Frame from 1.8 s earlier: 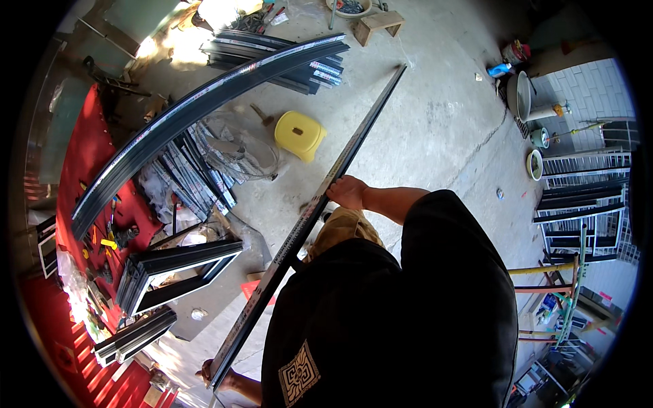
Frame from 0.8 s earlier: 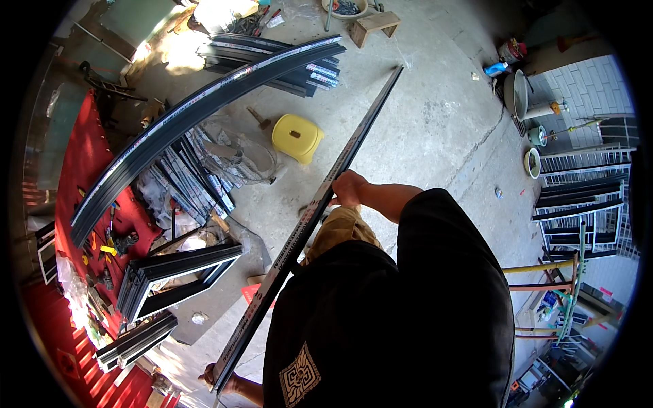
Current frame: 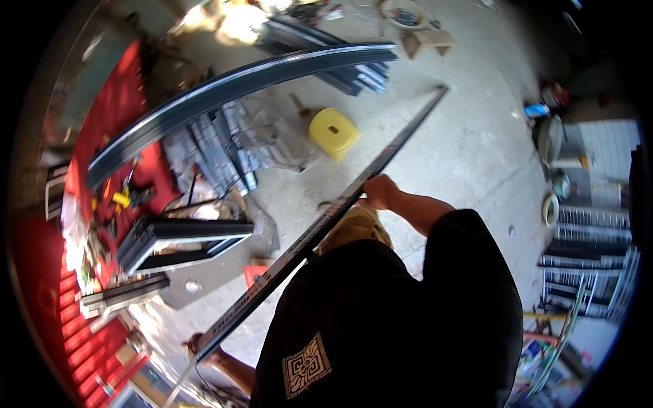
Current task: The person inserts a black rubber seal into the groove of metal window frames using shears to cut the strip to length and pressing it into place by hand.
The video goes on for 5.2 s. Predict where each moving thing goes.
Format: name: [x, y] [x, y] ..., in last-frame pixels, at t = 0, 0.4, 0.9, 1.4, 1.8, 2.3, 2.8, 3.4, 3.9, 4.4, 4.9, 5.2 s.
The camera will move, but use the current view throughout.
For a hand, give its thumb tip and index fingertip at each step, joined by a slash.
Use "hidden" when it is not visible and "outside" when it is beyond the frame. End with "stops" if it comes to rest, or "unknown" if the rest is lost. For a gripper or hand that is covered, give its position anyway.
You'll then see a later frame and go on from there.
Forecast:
long black metal frame profile: [326, 222] [299, 255] [272, 261] [243, 274] [199, 315] [192, 326] [198, 330] [199, 333] stops
large black-handled shears: hidden hidden [142, 239] [142, 239] [142, 239] [144, 224] [134, 229] [150, 355] [162, 369] stops
black rubber seal strip: [207, 386] [240, 401] [262, 398] [235, 392] [237, 388] [249, 390] [251, 384] [235, 378] [239, 382] [239, 382] [241, 381] [242, 389]
left hand: [190, 342]/[184, 336] [197, 335]/[196, 333] [198, 324]/[194, 317] [177, 340]/[168, 325] [173, 346]/[164, 326] [175, 337]/[173, 330] [179, 332]/[175, 330] [173, 334]/[166, 330] stops
right hand: [358, 203]/[371, 193] [371, 192]/[385, 178] [356, 196]/[339, 174] [324, 211]/[314, 205] [191, 205]/[184, 197] [152, 211]/[149, 200] [144, 215]/[143, 205] [145, 317]/[129, 313] [155, 339]/[138, 329] [157, 342]/[139, 329] [161, 343]/[139, 330] [157, 339]/[138, 328]

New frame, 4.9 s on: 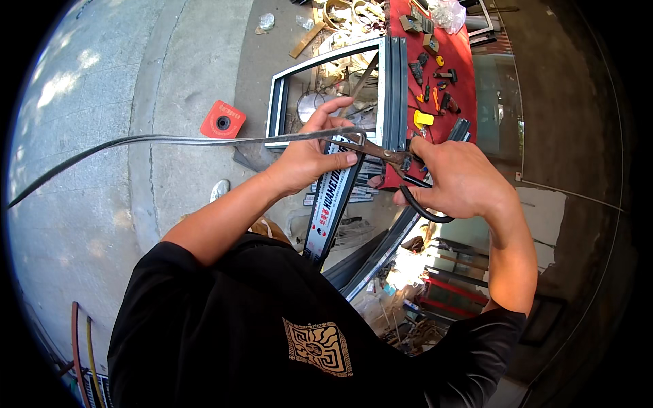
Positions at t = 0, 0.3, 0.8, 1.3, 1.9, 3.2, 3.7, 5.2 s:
long black metal frame profile: [324, 217] [325, 216] [311, 225] [303, 111] [364, 106] [347, 228] [367, 221] [400, 198]
large black-handled shears: [398, 160] [402, 158] [489, 172] [490, 257] [474, 303] [383, 277] [405, 266] [433, 248]
black rubber seal strip: [163, 139] [141, 118] [141, 118] hidden hidden hidden hidden hidden
left hand: [358, 159]/[350, 97] [358, 158]/[349, 100] [357, 153]/[351, 104] [386, 142]/[378, 112] [416, 130]/[410, 123] [464, 109]/[464, 107] [480, 86]/[477, 85] [486, 138]/[482, 140]
right hand: [401, 196]/[431, 163] [406, 193]/[433, 163] [477, 188]/[446, 182] [492, 329]/[480, 276] [491, 351]/[494, 302] [359, 270]/[365, 275] [380, 258]/[387, 265] [408, 251]/[408, 258]

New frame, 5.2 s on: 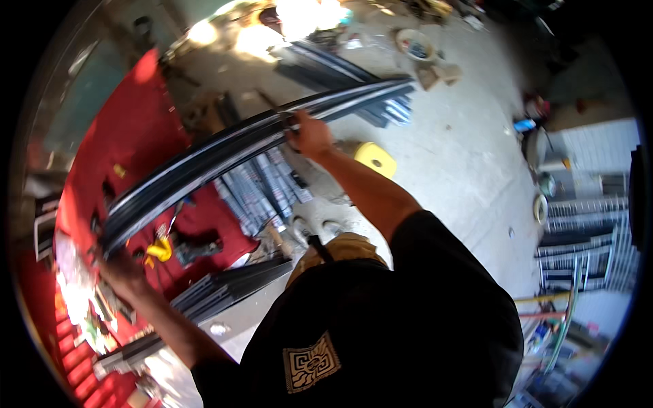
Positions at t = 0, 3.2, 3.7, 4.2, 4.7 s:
long black metal frame profile: [250, 150] [267, 120] stops
large black-handled shears: [283, 114] [410, 215] [381, 220] [418, 241] [368, 218]
right hand: [311, 127]/[320, 115] [403, 228]/[414, 228] [377, 236]/[390, 228] [408, 252]/[418, 255] [372, 230]/[387, 222]

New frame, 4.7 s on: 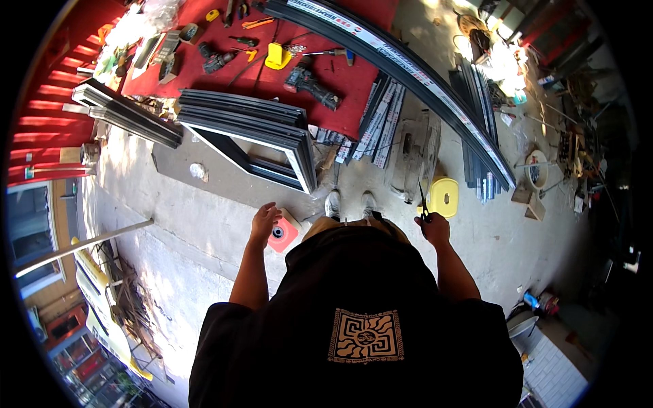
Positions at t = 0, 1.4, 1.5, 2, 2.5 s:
large black-handled shears: [423, 206] [356, 95] [355, 94] [346, 90] [347, 93]
left hand: [275, 207]/[276, 204] [283, 282]/[284, 281] [278, 274]/[280, 273] [278, 266]/[278, 264] [282, 265]/[282, 263]
right hand: [415, 219]/[427, 224] [368, 103]/[368, 95] [367, 102]/[367, 93] [359, 97]/[358, 86] [345, 114]/[346, 105]

